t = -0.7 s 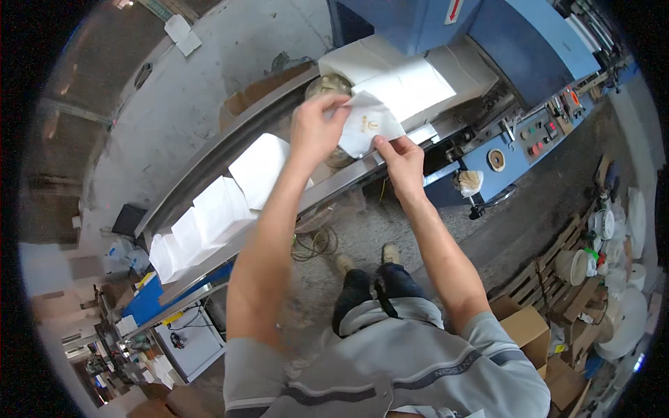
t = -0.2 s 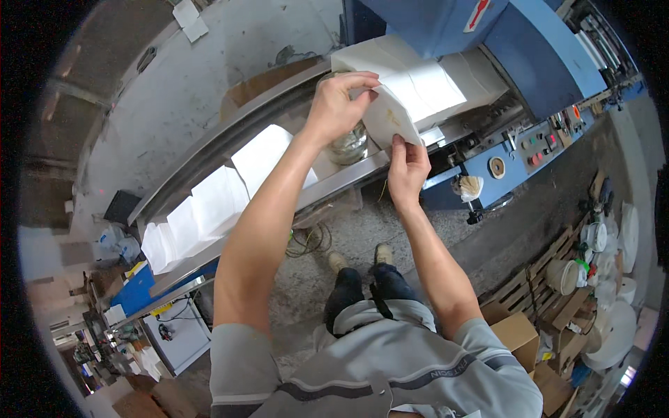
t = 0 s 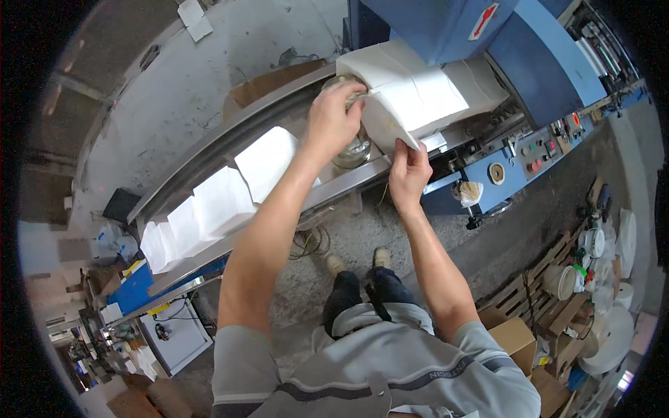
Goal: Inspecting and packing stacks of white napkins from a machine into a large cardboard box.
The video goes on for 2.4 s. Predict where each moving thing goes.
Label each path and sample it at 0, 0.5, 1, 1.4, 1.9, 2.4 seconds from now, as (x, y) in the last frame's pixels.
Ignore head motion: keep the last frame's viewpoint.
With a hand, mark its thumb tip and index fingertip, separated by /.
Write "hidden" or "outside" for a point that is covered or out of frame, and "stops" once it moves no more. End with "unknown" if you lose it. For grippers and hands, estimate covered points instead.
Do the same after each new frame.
bunch of white napkins with gold logo: (388, 125) (378, 119) (366, 129) (372, 125) (375, 119) (375, 119)
silvery plastic-wrapped cylindrical weight: (352, 148) (355, 139) (347, 142) (350, 142) (347, 139) (347, 130)
left hand: (367, 106)/(366, 93) (369, 151)/(348, 109) (359, 155)/(339, 117) (346, 107)/(331, 107) (357, 135)/(328, 114) (361, 139)/(337, 111)
right hand: (404, 144)/(405, 142) (398, 144)/(402, 141) (388, 148)/(395, 151) (396, 144)/(400, 150) (390, 152)/(403, 160) (406, 210)/(411, 213)

